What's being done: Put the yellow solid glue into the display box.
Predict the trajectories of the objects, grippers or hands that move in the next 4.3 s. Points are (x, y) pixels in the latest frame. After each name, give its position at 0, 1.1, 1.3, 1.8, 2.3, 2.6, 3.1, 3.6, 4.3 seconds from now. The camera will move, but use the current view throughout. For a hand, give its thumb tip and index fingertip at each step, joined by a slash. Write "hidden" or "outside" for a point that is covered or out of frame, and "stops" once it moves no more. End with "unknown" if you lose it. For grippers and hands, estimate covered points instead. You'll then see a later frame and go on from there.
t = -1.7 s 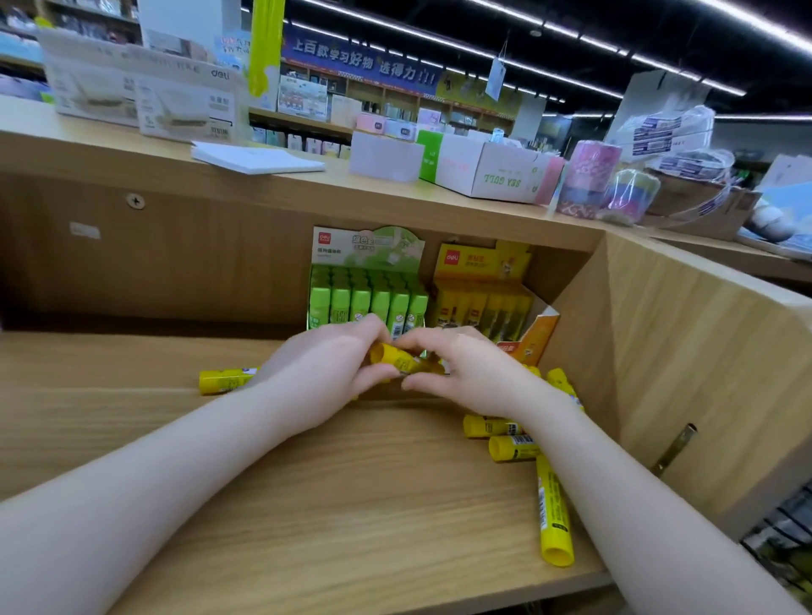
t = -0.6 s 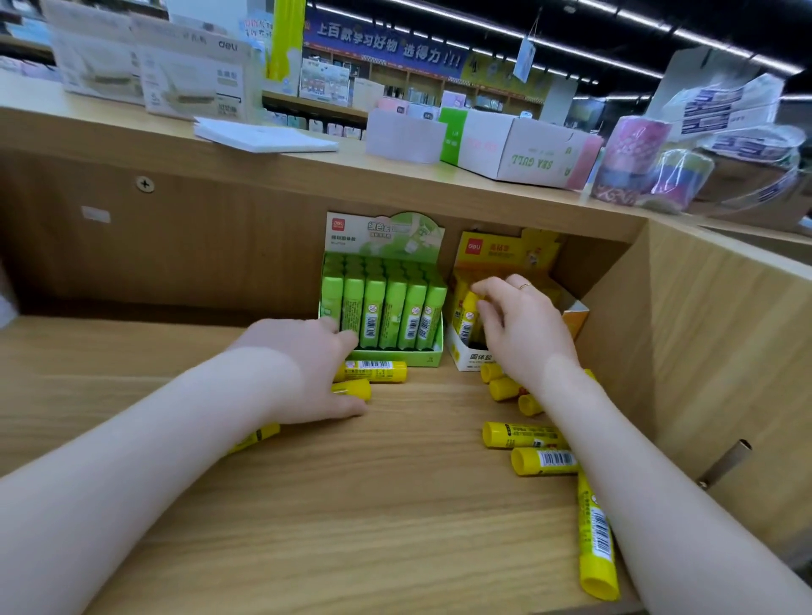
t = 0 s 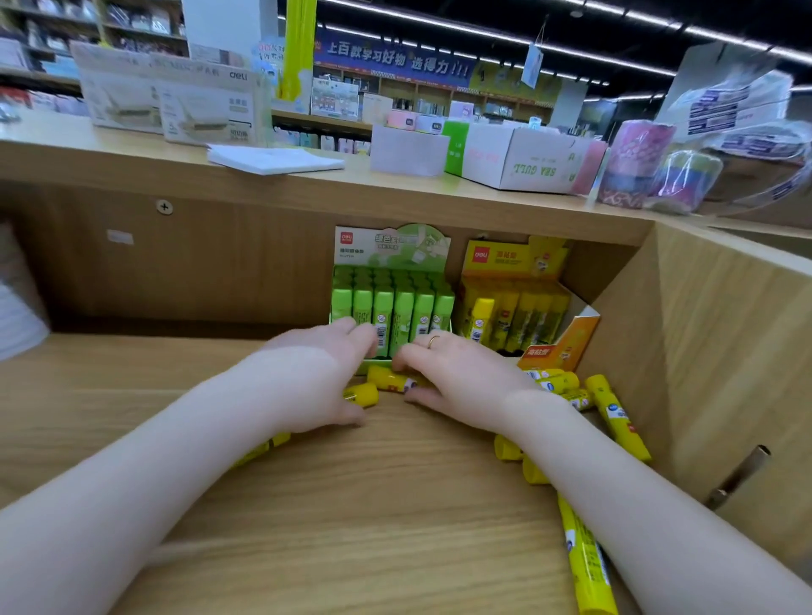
yellow glue stick: (396, 380) (494, 328) (501, 325) stops
yellow glue stick: (355, 396) (410, 373) (427, 352) (410, 380) (462, 384) (522, 295) (519, 325) stops
yellow glue stick: (271, 336) (271, 336) (271, 336) (271, 336) (268, 337) (267, 338) (296, 348) (310, 371) (440, 444)
yellow glue stick: (585, 555) (585, 555) (585, 555) (585, 555) (585, 555) (585, 555) (585, 555) (585, 555) (530, 494)
left hand: (374, 410)/(376, 352) (396, 366)/(395, 345) (418, 362)/(407, 334) (427, 359)/(406, 344) (343, 336)/(325, 313) (376, 390)/(311, 319) (354, 405)/(331, 316) (336, 383)/(307, 353) (447, 443)/(440, 372)
right hand: (401, 382)/(390, 357) (500, 301)/(497, 293) (480, 298)/(470, 284) (404, 372)/(401, 328) (465, 394)/(459, 378) (518, 292)/(502, 255) (514, 306)/(526, 287) (520, 300)/(516, 278) (500, 435)/(498, 409)

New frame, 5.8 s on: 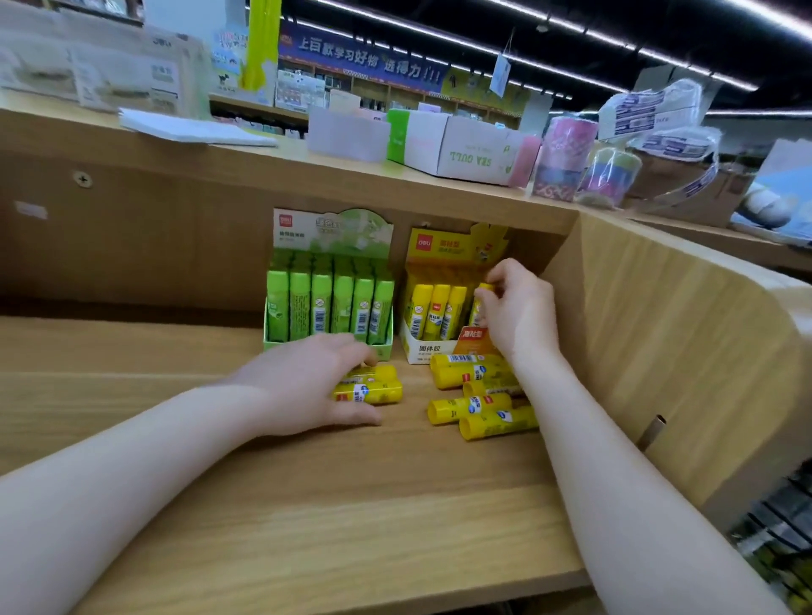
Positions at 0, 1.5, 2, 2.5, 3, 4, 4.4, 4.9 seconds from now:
yellow glue stick: (365, 375) (432, 311) (502, 279) (509, 267) (485, 303) (485, 309) stops
yellow glue stick: (365, 393) (345, 365) (346, 360) (350, 352) (360, 342) (385, 385) (390, 384) (405, 399)
yellow glue stick: (500, 422) (500, 422) (500, 422) (500, 422) (500, 422) (500, 422) (500, 422) (494, 445)
left hand: (393, 407)/(391, 348) (311, 358)/(328, 321) (365, 357)/(343, 344) (363, 324)/(367, 292) (365, 347)/(358, 333) (379, 382)/(378, 364) (380, 380)/(376, 362) (435, 428)/(423, 344)
right hand: (480, 282)/(481, 276) (433, 321)/(425, 309) (502, 281)/(516, 251) (511, 261)/(521, 246) (484, 291)/(498, 278) (513, 309)/(496, 271) (511, 318)/(504, 280) (515, 400)/(524, 359)

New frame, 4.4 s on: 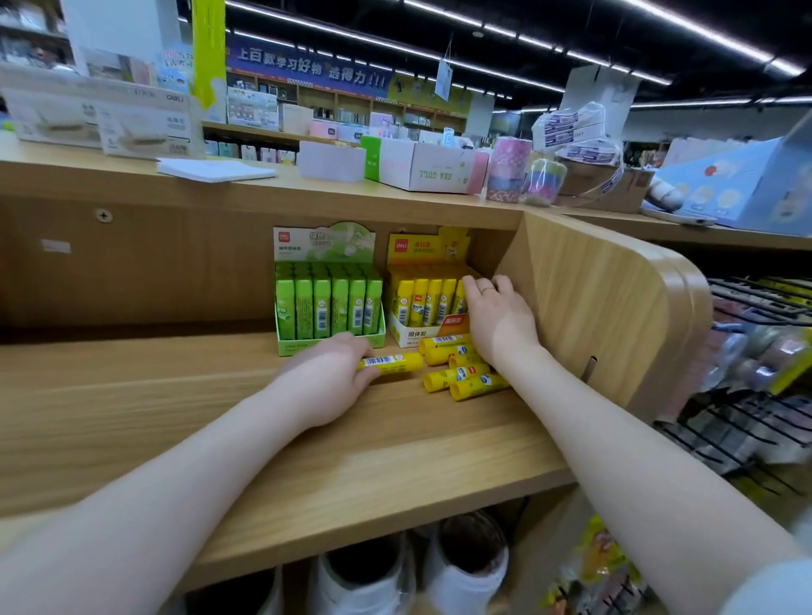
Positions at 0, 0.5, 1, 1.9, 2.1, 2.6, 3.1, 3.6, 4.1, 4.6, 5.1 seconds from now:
yellow glue stick: (391, 364) (404, 374) hidden hidden hidden hidden hidden hidden hidden hidden hidden
yellow glue stick: (455, 377) (455, 377) (460, 357) (293, 378) (279, 389) (302, 387) (309, 371) (318, 356) (375, 351) (347, 348) (337, 337)
yellow glue stick: (480, 385) (475, 387) (456, 380) (291, 402) (291, 411) (321, 405) (302, 397) (330, 374) (384, 371) (357, 368) (353, 354)
yellow glue stick: (447, 342) (447, 342) (457, 341) (290, 357) (290, 355) (339, 353) (383, 352) (425, 320) (414, 303) (408, 300) (408, 300)
yellow glue stick: (452, 354) (452, 354) (405, 358) (300, 366) (296, 365) (355, 360) (381, 366) (406, 355) (406, 355) (406, 355) (445, 295)
yellow glue stick: (467, 361) (467, 361) (426, 366) (347, 374) (338, 375) (310, 350) (312, 358) (327, 343) (391, 336) (363, 332) (354, 319)
left hand: (382, 362)/(375, 349) (431, 393)/(412, 330) (464, 394)/(447, 334) (267, 402)/(213, 376) (265, 411)/(196, 345) (328, 423)/(309, 335) (318, 415)/(288, 380) (310, 386)/(308, 343) (376, 377)/(387, 316) (355, 374)/(357, 309) (358, 366)/(350, 307)
right hand: (481, 302)/(471, 272) (491, 365)/(494, 333) (478, 362)/(474, 328) (349, 348)/(324, 336) (337, 350)/(323, 333) (362, 363)/(347, 342) (381, 378)/(376, 342) (426, 306)/(439, 292) (409, 294)/(413, 284) (409, 314)/(407, 301) (444, 285)/(448, 268)

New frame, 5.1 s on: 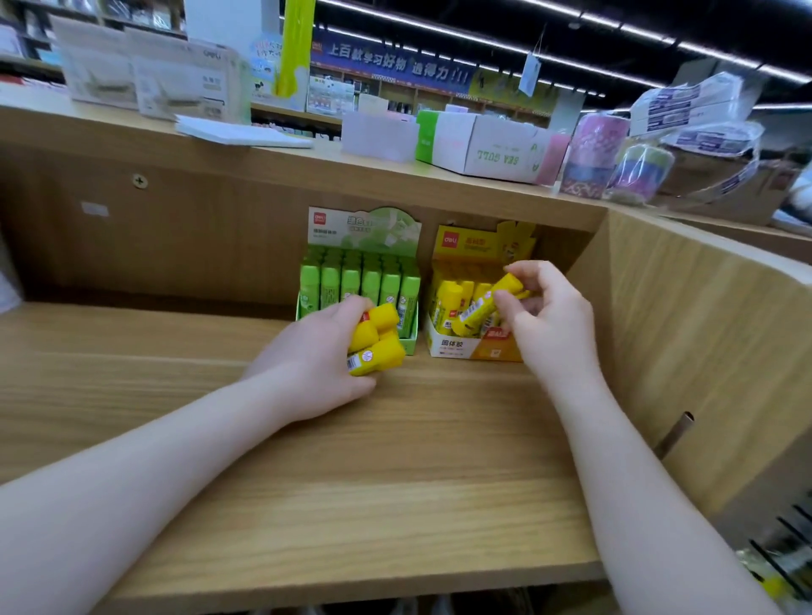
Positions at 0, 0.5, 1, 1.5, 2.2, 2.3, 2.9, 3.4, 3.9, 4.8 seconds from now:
yellow glue stick: (360, 336) (349, 348) (359, 332) (350, 347) (377, 348) (381, 347) (373, 354) (391, 357) (409, 328) (424, 302)
yellow glue stick: (374, 359) (356, 368) (377, 351) (509, 302) (497, 296) (488, 303) (485, 309) stops
yellow glue stick: (488, 304) (466, 310) stops
yellow glue stick: (379, 318) (374, 349) (382, 310) (372, 334) (402, 334) (405, 334) (394, 349) (418, 340) (433, 313) (447, 288)
yellow glue stick: hidden (380, 374) (373, 368) (365, 363) (396, 361) (400, 359) (392, 373) (423, 367) (569, 273) (548, 282)
left hand: (379, 373)/(379, 305) (355, 384)/(360, 339) (388, 368)/(379, 301) (374, 373)/(369, 324) (409, 380)/(401, 311) (411, 379)/(404, 310) (379, 377)/(388, 328) (413, 387)/(415, 339) (429, 350)/(431, 301) (439, 326)/(449, 274)
right hand: (493, 291)/(500, 271) (465, 293)/(463, 281) (400, 330)/(406, 332) (526, 272)/(529, 270) (504, 263)/(511, 269) (488, 272)/(492, 279) (495, 316)/(493, 272) (410, 383)/(412, 358) (575, 269)/(592, 249) (565, 273)/(565, 253)

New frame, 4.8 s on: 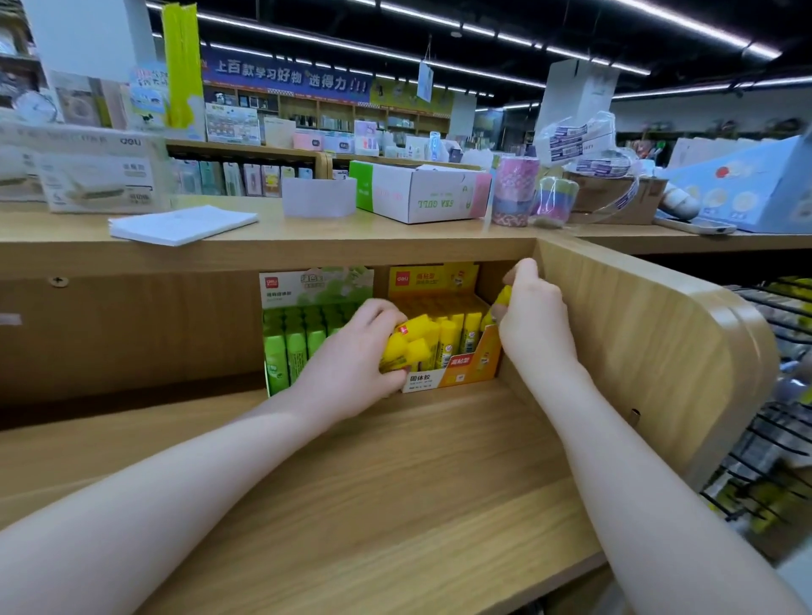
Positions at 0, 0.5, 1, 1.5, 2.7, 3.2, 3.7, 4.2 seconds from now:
yellow glue stick: (393, 347) (400, 352) (391, 360) (386, 386) (406, 385) (408, 388) (409, 388) (500, 317)
yellow glue stick: (412, 330) (422, 333) (412, 341) (411, 370) (473, 332) (464, 335) stops
yellow glue stick: (499, 307) (484, 319) hidden hidden hidden hidden hidden hidden
left hand: (412, 368)/(411, 316) (416, 370)/(419, 310) (409, 381)/(410, 325) (405, 408)/(409, 359) (405, 397)/(408, 363) (408, 398)/(407, 379) (407, 400)/(399, 389) (403, 380)/(392, 368)
right hand: (512, 297)/(509, 279) (503, 317)/(486, 306) (496, 323)/(486, 313) (411, 369)/(411, 356) (472, 331)/(478, 323) (465, 332)/(462, 320) (423, 376)/(429, 361) (502, 310)/(508, 292)

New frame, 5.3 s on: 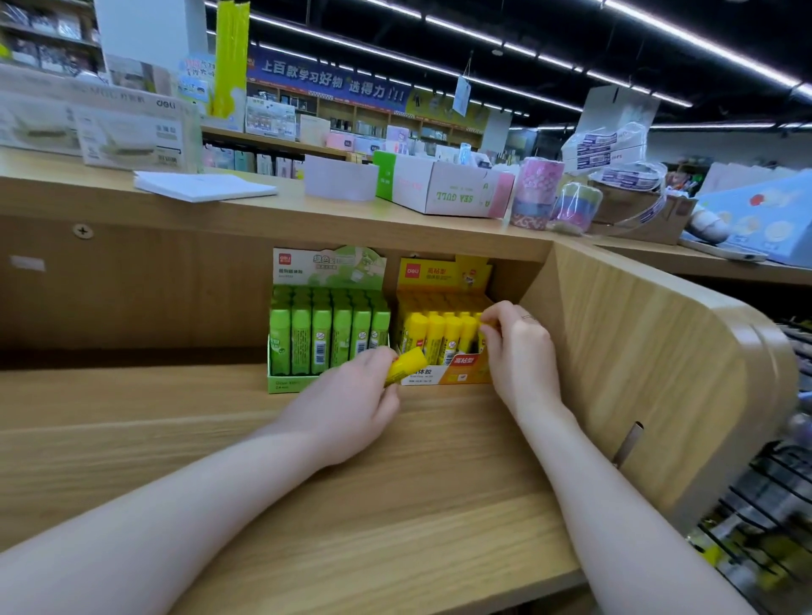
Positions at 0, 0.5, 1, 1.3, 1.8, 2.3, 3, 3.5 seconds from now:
yellow glue stick: (403, 366) (410, 371) (419, 365) (493, 320) (503, 311) hidden hidden hidden
left hand: (401, 374)/(402, 356) (409, 379)/(413, 343) (426, 384)/(400, 379) (424, 394)/(422, 338) (431, 414)/(439, 353) (431, 421)/(437, 359) (337, 372)/(346, 294) (336, 385)/(287, 316)
right hand: (487, 323)/(484, 318) (486, 339)/(492, 334) (427, 366)/(438, 349) (500, 315)/(511, 300) (514, 300)/(508, 289) (461, 370)/(494, 310) (418, 370)/(442, 307) (415, 374)/(440, 307)

